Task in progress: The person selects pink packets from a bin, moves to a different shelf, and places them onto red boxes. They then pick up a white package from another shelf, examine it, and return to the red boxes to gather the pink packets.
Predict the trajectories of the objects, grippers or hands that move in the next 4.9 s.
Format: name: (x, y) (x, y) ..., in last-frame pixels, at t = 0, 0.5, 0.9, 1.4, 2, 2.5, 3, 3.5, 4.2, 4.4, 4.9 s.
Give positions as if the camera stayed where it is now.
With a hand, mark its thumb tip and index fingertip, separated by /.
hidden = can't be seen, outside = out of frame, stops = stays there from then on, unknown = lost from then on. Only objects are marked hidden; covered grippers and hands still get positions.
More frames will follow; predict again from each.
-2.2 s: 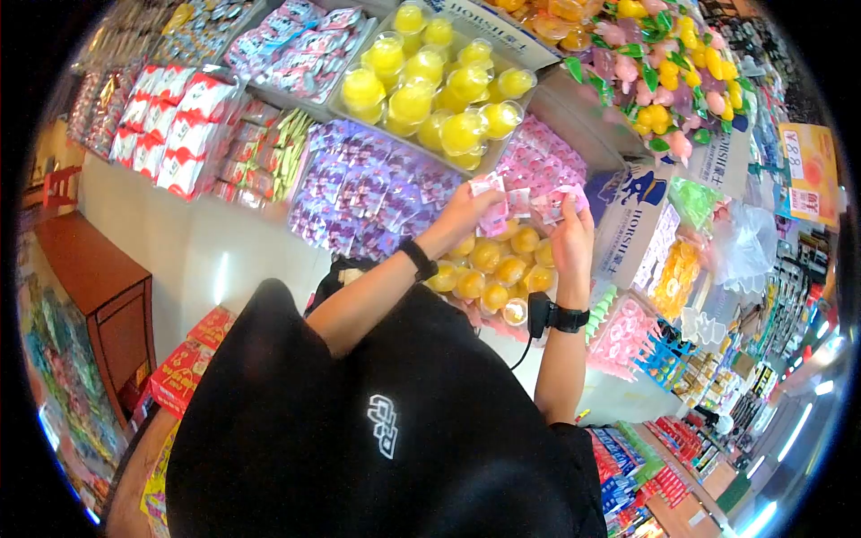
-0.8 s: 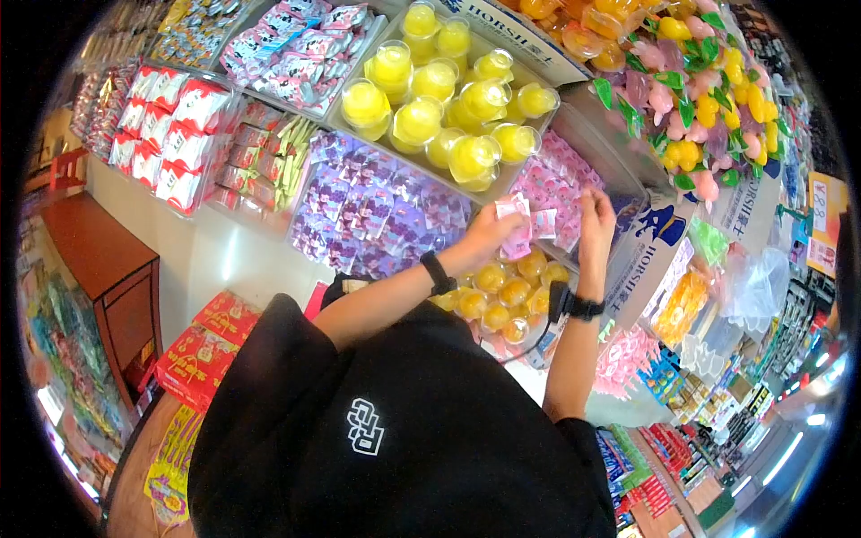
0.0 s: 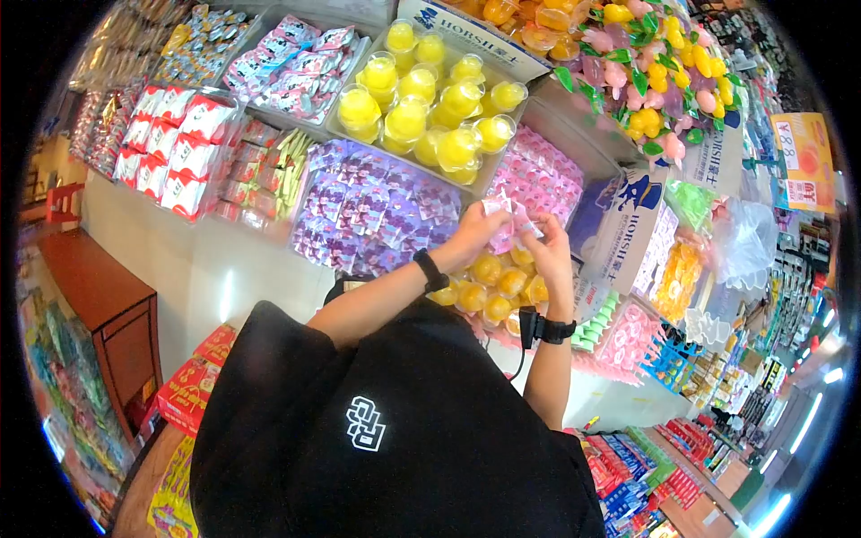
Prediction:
bunch of pink packets: (499, 225) (503, 228) (501, 225) (500, 221) (513, 217) (520, 238) (517, 240) (523, 246) (524, 239) (529, 249) (523, 245)
pink candy packet: (527, 223) (565, 182) (567, 176) (567, 172) hidden hidden hidden hidden hidden hidden hidden
left hand: (511, 210)/(517, 205) (512, 217)/(519, 211) (508, 217)/(515, 211) (511, 211)/(517, 207) (505, 197)/(515, 196) (516, 217)/(523, 207) (524, 232)/(529, 226) (519, 226)/(523, 225) (516, 220)/(520, 210) (516, 231)/(513, 232) (526, 240)/(534, 229)
right hand: (522, 227)/(528, 209) (567, 185)/(565, 181) (559, 167)/(566, 172) (561, 164)/(571, 167) (511, 227)/(525, 217) (557, 247)/(556, 235) (534, 243)/(539, 232) (541, 247)/(540, 234) (535, 249)/(535, 232) (543, 250)/(543, 237) (536, 243)/(543, 233)

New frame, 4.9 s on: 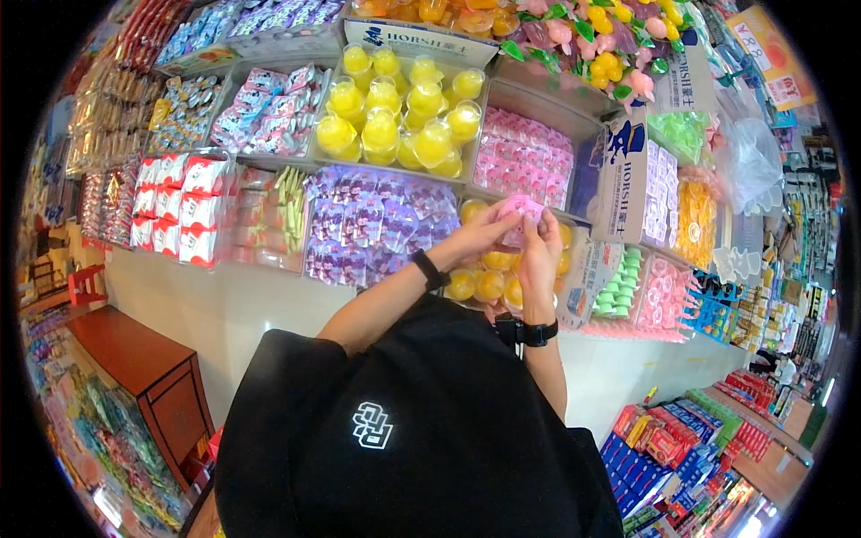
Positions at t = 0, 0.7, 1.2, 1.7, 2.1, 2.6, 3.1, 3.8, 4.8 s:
bunch of pink packets: (518, 218) (508, 183) (495, 182) (495, 180) (493, 176) (485, 180) (483, 180) (488, 180) (498, 192)
pink candy packet: hidden (523, 180) (556, 141) (554, 145) hidden hidden hidden hidden hidden
pink candy packet: hidden hidden hidden hidden hidden (524, 175) (565, 146) (562, 145) hidden
left hand: (518, 211)/(525, 201) (512, 187)/(507, 168) (504, 190)/(499, 172) (506, 189)/(504, 172) (499, 178)/(503, 170) (498, 183)/(500, 176) (496, 185)/(501, 179) (492, 182)/(502, 178) (507, 197)/(510, 177)
right hand: (529, 213)/(535, 202) (525, 190)/(525, 175) (559, 141)/(562, 134) (551, 138)/(557, 137) (513, 178)/(518, 164) (524, 181)/(526, 176) (567, 144)/(564, 144) (563, 135)/(569, 134) (519, 188)/(526, 187)

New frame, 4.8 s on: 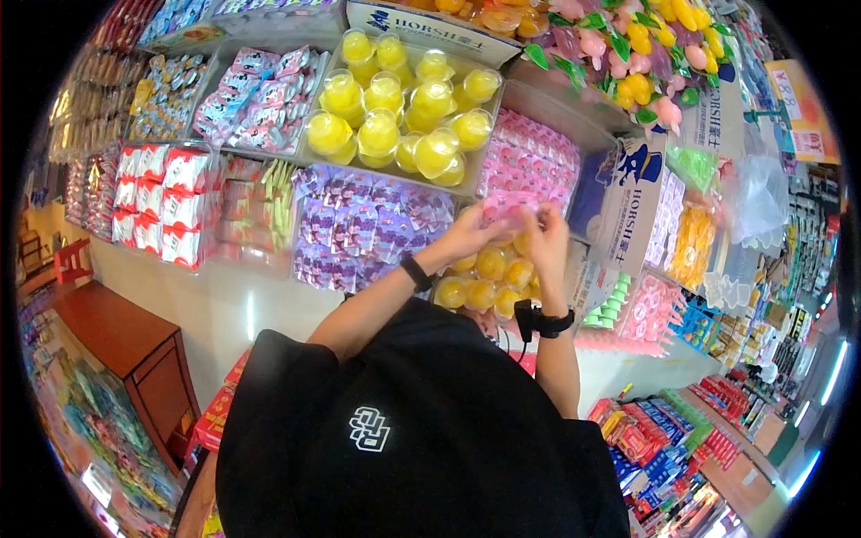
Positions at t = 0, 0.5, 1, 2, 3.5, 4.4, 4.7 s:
bunch of pink packets: (502, 211) (496, 206) (495, 202) (521, 167) hidden hidden hidden
pink candy packet: (525, 208) (584, 158) (570, 155) hidden hidden hidden hidden
left hand: (511, 221)/(517, 197) (503, 215)/(509, 199) (502, 210)/(509, 196) (500, 212)/(502, 201) (496, 255)/(502, 244) (501, 428)/(508, 413) (514, 456)/(519, 445)
right hand: (524, 208)/(531, 207) (584, 155)/(583, 152) (575, 150)/(580, 142) (524, 169)/(525, 176) (470, 419)/(474, 405) outside outside

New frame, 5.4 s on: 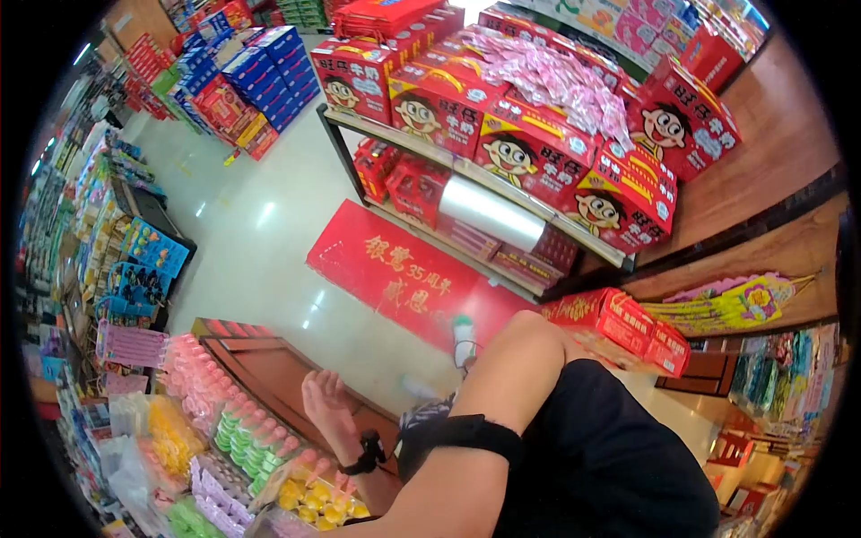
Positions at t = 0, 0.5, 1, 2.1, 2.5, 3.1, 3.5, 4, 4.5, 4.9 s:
left hand: (309, 381)/(313, 369) (320, 303)/(360, 272) (359, 166)/(434, 125) (284, 25)/(311, 31) outside/(325, 10) outside/(346, 12) (373, 13)/(374, 33) (350, 5)/(356, 24) (314, 35)/(309, 36) (364, 1)/(356, 21)
right hand: outside (423, 420)/(405, 408) (552, 151)/(475, 152) (549, 106)/(551, 105) (548, 104)/(549, 104) (550, 105)/(551, 105) (550, 104)/(552, 104) (551, 105)/(553, 104) (553, 105)/(554, 105) (564, 106)/(563, 105)

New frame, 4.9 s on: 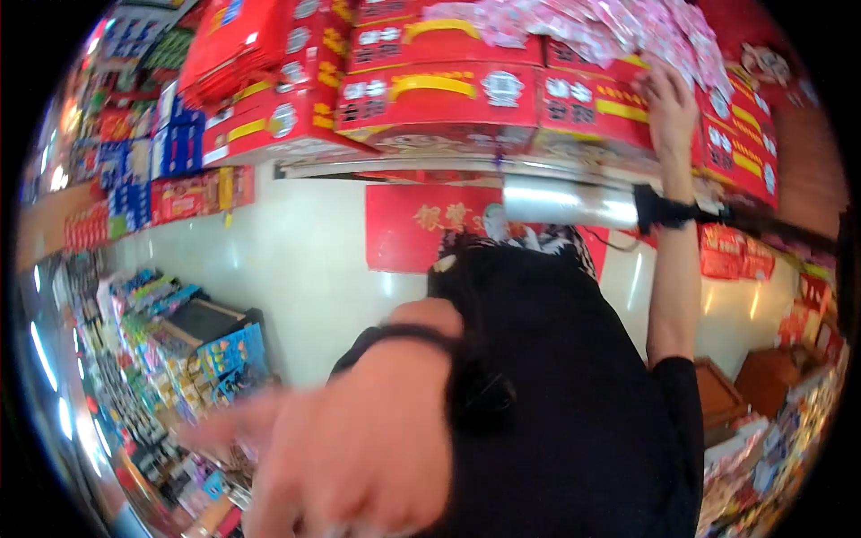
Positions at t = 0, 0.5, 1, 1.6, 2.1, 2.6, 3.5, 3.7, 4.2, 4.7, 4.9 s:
left hand: (207, 447)/(290, 494) (322, 94)/outside (322, 102)/outside (283, 182)/(477, 13) outside outside outside outside outside outside (199, 531)/outside
right hand: (656, 69)/(646, 58) (685, 84)/(649, 68) (693, 88)/(649, 69) (694, 89)/(652, 70) (689, 83)/(648, 68) (685, 79)/(645, 65) (680, 78)/(645, 67) (681, 77)/(646, 66) (678, 77)/(645, 68) (669, 78)/(640, 72) (659, 80)/(637, 76)

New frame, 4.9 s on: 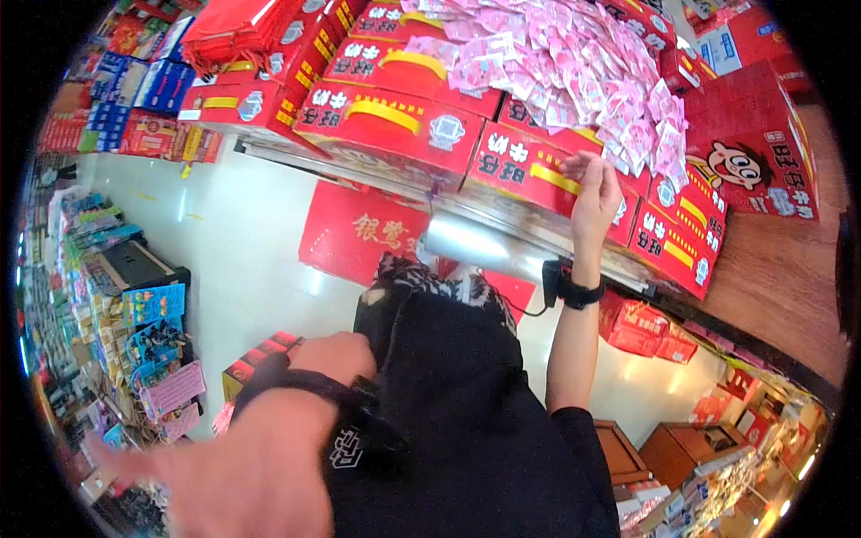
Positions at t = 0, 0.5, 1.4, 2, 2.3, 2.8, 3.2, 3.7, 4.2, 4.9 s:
white and red snack package: hidden hidden outside (450, 6) (498, 311) (518, 471) (538, 487) (595, 484) (636, 470) (632, 506)
left hand: (97, 430)/outside outside outside (424, 4)/outside (483, 308)/(505, 290) (512, 465)/(527, 459) (530, 485)/(544, 479) (601, 478)/(605, 472) (647, 459)/(642, 461) (637, 505)/(639, 501)
right hand: (599, 159)/(581, 150) (569, 156)/(566, 149) outside (448, 47)/(461, 39) (485, 329)/(527, 331) (510, 481)/(519, 488) (525, 495)/(536, 498) (583, 492)/(589, 500) (625, 478)/(634, 483) (628, 511)/(624, 514)

